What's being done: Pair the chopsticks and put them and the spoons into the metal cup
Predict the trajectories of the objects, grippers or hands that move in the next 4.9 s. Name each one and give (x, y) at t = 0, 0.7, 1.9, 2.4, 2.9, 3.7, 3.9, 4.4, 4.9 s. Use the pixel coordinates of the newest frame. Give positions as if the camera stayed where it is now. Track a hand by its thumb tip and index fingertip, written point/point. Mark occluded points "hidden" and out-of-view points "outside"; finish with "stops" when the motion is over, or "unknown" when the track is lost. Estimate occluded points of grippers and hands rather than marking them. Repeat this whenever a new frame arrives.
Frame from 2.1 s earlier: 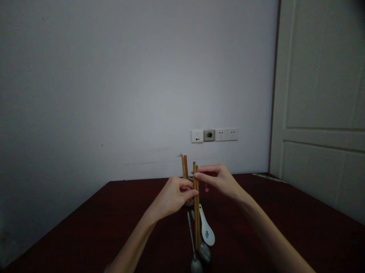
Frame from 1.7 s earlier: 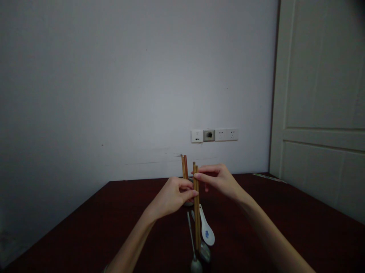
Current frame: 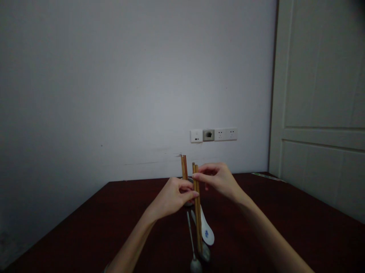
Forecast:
right hand: (194, 175)/(195, 178) (194, 174)/(195, 176) (194, 174)/(195, 175) (194, 173)/(195, 175) (194, 173)/(195, 175) (195, 173)/(194, 173) (194, 172)/(194, 174) (194, 172)/(194, 173) (195, 172)/(194, 159)

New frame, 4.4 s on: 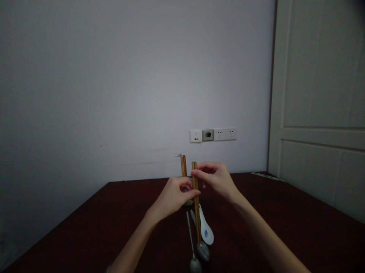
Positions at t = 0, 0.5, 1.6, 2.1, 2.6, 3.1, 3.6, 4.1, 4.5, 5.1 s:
pair of wooden chopsticks: (197, 204) (196, 206) (196, 206) (194, 207) (192, 169) (189, 165) (189, 175) stops
left hand: (200, 192)/(199, 194) (200, 192)/(202, 193) (199, 194)/(199, 199) (198, 196)/(198, 198) (169, 178)/(170, 184) (158, 191)/(160, 195) stops
right hand: (193, 171)/(194, 173) (194, 171)/(193, 159) (194, 173)/(192, 162) (191, 174)/(192, 174) (192, 144)/(194, 145) (190, 144)/(192, 144) (186, 156)/(189, 156) (185, 160)/(188, 160) (185, 161)/(187, 161) (185, 164)/(187, 162)

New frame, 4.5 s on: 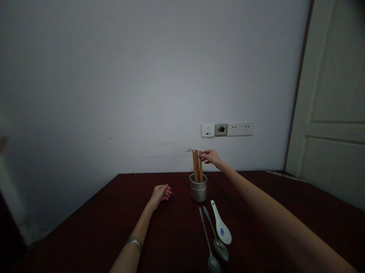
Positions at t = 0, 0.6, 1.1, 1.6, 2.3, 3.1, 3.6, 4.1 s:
left hand: (169, 184)/(170, 189) (169, 184)/(170, 189) (169, 184)/(170, 189) (171, 185)/(172, 191) (192, 209)/(190, 217) (206, 230)/(202, 239) (207, 234)/(205, 238) (204, 233)/(202, 237)
right hand: (197, 156)/(199, 156) (197, 159)/(199, 157) (219, 172)/(219, 172) (233, 186)/(232, 188) (233, 187)/(232, 189) stops

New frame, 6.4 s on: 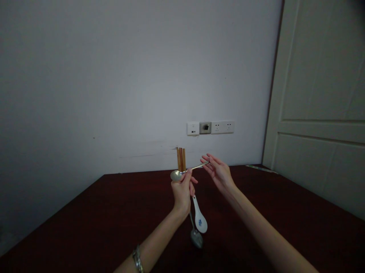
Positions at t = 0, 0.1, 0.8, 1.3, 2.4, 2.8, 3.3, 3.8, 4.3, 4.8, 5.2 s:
slender metal spoon: (190, 169) (187, 168) (180, 171) (181, 174) (175, 159) (177, 165) (177, 170) (178, 171) stops
left hand: (191, 170)/(195, 179) (188, 168)/(192, 176) (180, 162)/(183, 165) (183, 166)/(184, 169) (175, 151)/(175, 151) (176, 157)/(176, 158) (176, 164)/(176, 165) (176, 167)/(176, 168) (177, 169)/(177, 170) stops
right hand: (208, 158)/(207, 155) (207, 160)/(205, 157) (182, 194)/(180, 196) (177, 196)/(179, 200) (222, 182)/(220, 184) stops

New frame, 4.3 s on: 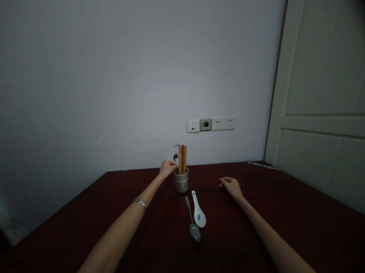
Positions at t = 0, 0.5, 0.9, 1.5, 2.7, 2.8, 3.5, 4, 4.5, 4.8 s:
left hand: (177, 166)/(177, 167) (177, 167)/(177, 168) (178, 167)/(177, 170) (178, 168)/(178, 169) (171, 174)/(170, 174) (170, 174)/(169, 174) (187, 209)/(186, 211) (194, 214)/(189, 220) (192, 216)/(190, 219) (189, 214)/(188, 217)

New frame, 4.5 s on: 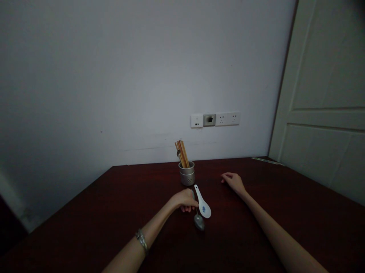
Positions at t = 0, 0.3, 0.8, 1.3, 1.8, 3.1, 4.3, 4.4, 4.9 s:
large metal spoon: (196, 209) (194, 208) (186, 194) (190, 193) (195, 194) (181, 163) (190, 175) (190, 176) (194, 182)
left hand: (196, 207)/(194, 210) (193, 205)/(193, 208) (186, 191)/(184, 195) (189, 190)/(187, 195) (197, 188)/(193, 195) (180, 162)/(180, 169) (193, 169)/(194, 173) (194, 170)/(195, 173) (198, 173)/(199, 177)
right hand: (223, 175)/(221, 178) (223, 175)/(221, 178) (223, 175)/(221, 178) (202, 168)/(201, 169) (195, 171)/(194, 171) (198, 166)/(197, 166) (202, 160)/(201, 160) (203, 157)/(202, 156) (200, 159)/(199, 160)

